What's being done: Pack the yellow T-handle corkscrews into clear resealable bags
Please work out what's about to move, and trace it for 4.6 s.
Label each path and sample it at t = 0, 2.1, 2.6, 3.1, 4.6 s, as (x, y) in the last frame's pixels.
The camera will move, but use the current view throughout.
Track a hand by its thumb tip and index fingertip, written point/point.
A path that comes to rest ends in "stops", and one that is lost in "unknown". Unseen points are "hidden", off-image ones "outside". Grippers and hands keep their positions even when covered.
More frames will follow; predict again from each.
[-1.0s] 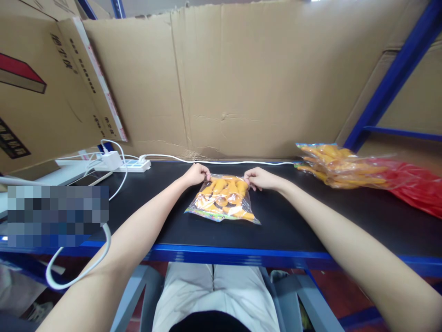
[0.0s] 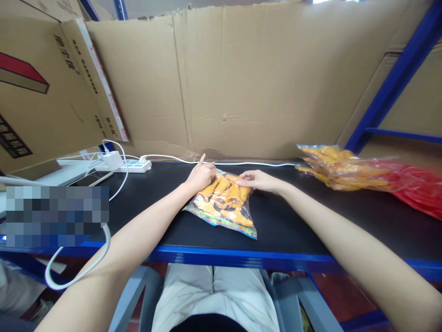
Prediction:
clear resealable bag with colorful strip: (222, 202) hidden (344, 153) (339, 150) (339, 150)
bunch of yellow T-handle corkscrews: (223, 199) hidden (331, 150) (336, 150) (336, 150)
left hand: (209, 174)/(211, 181) (207, 177)/(211, 177) (208, 177)/(212, 177) (195, 163)/(192, 150) (195, 143)/(194, 135)

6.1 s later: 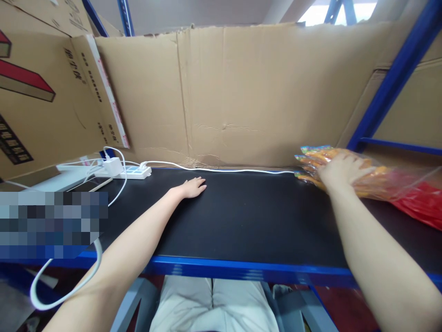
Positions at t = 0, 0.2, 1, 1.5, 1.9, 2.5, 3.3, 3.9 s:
clear resealable bag with colorful strip: (338, 162) (338, 162) (287, 151) (230, 184) (233, 181) (230, 179) (229, 173) (232, 175)
bunch of yellow T-handle corkscrews: (327, 160) (325, 161) (278, 150) (228, 187) (234, 181) (230, 181) (229, 175) (233, 179)
left hand: (207, 186)/(205, 180) (207, 186)/(205, 180) (206, 186)/(205, 180) (214, 192)/(217, 169) (209, 183)/(216, 182) (217, 188)/(217, 178) (215, 170)/(214, 168) (215, 174)/(216, 177)
right hand: (314, 163)/(341, 152) (323, 162)/(339, 153) (281, 159)/(286, 144) (243, 187)/(232, 180) (242, 194)/(237, 173) (246, 184)/(235, 178) (254, 176)/(244, 176) (256, 173)/(247, 174)

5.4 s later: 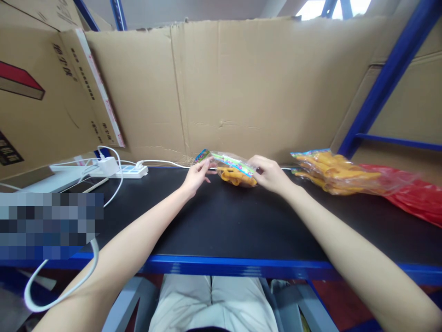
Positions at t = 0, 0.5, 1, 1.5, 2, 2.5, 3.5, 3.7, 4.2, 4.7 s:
clear resealable bag with colorful strip: (229, 169) (236, 159) (240, 156) (223, 174) (229, 178) (241, 173) (241, 170) (242, 170) (228, 175) (232, 183)
bunch of yellow T-handle corkscrews: (237, 177) (249, 181) (243, 183) stops
left hand: (210, 160)/(215, 158) (219, 166)/(222, 167) (199, 144)/(205, 143) (207, 161)/(204, 166) (207, 163)/(208, 170) (213, 162)/(213, 175) (214, 166)/(209, 179) (215, 167)/(212, 178) (209, 165)/(207, 173) (215, 165)/(210, 178)
right hand: (250, 170)/(247, 171) (261, 152)/(263, 157) (258, 154)/(253, 148) (247, 168)/(241, 165) (243, 165)/(247, 170) (258, 156)/(261, 163) unknown

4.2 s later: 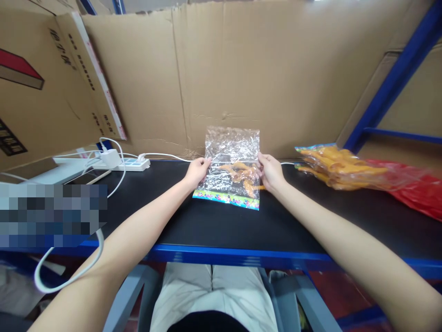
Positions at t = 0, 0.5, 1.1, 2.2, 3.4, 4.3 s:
clear resealable bag with colorful strip: (231, 169) (235, 176) (236, 172) (233, 163) (236, 156) (150, 155)
left hand: (211, 158)/(209, 166) (218, 158)/(212, 171) (217, 162)/(218, 158) (211, 162)/(205, 142) (237, 190)/(255, 173) (151, 176)/(164, 165)
right hand: (257, 151)/(262, 160) (253, 153)/(254, 162) (260, 151)/(257, 160) (255, 155)/(256, 155) (262, 149)/(259, 151) (237, 174)/(236, 165)

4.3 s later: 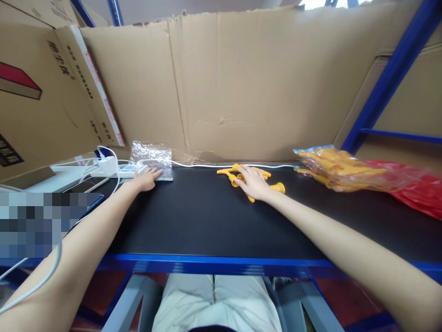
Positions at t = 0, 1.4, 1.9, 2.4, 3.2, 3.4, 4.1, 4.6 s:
clear resealable bag with colorful strip: (332, 162) (332, 162) (335, 163) (313, 156) (265, 139) (232, 176) (234, 176) (235, 165)
bunch of yellow T-handle corkscrews: (332, 163) (332, 163) (335, 164) (312, 156) (263, 140) (226, 177) (229, 176) (234, 165)
left hand: (150, 183)/(162, 171) (182, 178)/(173, 177) (173, 184)/(174, 175) (170, 184)/(174, 174) (182, 177)/(186, 165) (199, 180)/(201, 159) (208, 182)/(212, 170) (209, 160)/(214, 154)
right hand: (237, 179)/(235, 169) (256, 150)/(255, 144) (309, 161)/(325, 149) unknown

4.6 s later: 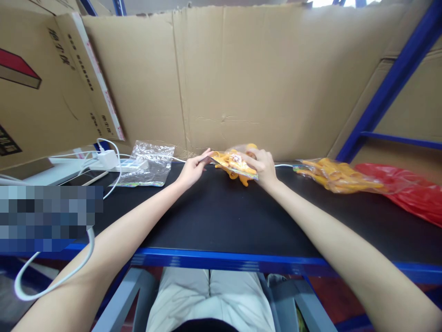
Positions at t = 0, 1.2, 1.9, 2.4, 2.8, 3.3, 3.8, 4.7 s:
clear resealable bag with colorful strip: (235, 162) (229, 154) (237, 126) (228, 103) (202, 133) (188, 148) (157, 164) (149, 160)
bunch of yellow T-handle corkscrews: (234, 162) (230, 157) (233, 162) (228, 173) stops
left hand: (209, 157)/(214, 151) (214, 147)/(215, 150) (221, 120)/(221, 120) (188, 87)/(204, 89) (185, 136)/(191, 127) (174, 141)/(178, 130) (155, 153)/(148, 151) (173, 168)/(160, 157)
right hand: (244, 164)/(238, 156) (242, 148)/(240, 148) (254, 109)/(253, 110) (246, 84)/(242, 86) (223, 157)/(210, 156) (212, 180)/(199, 181) (230, 184)/(219, 180) (227, 187)/(220, 174)

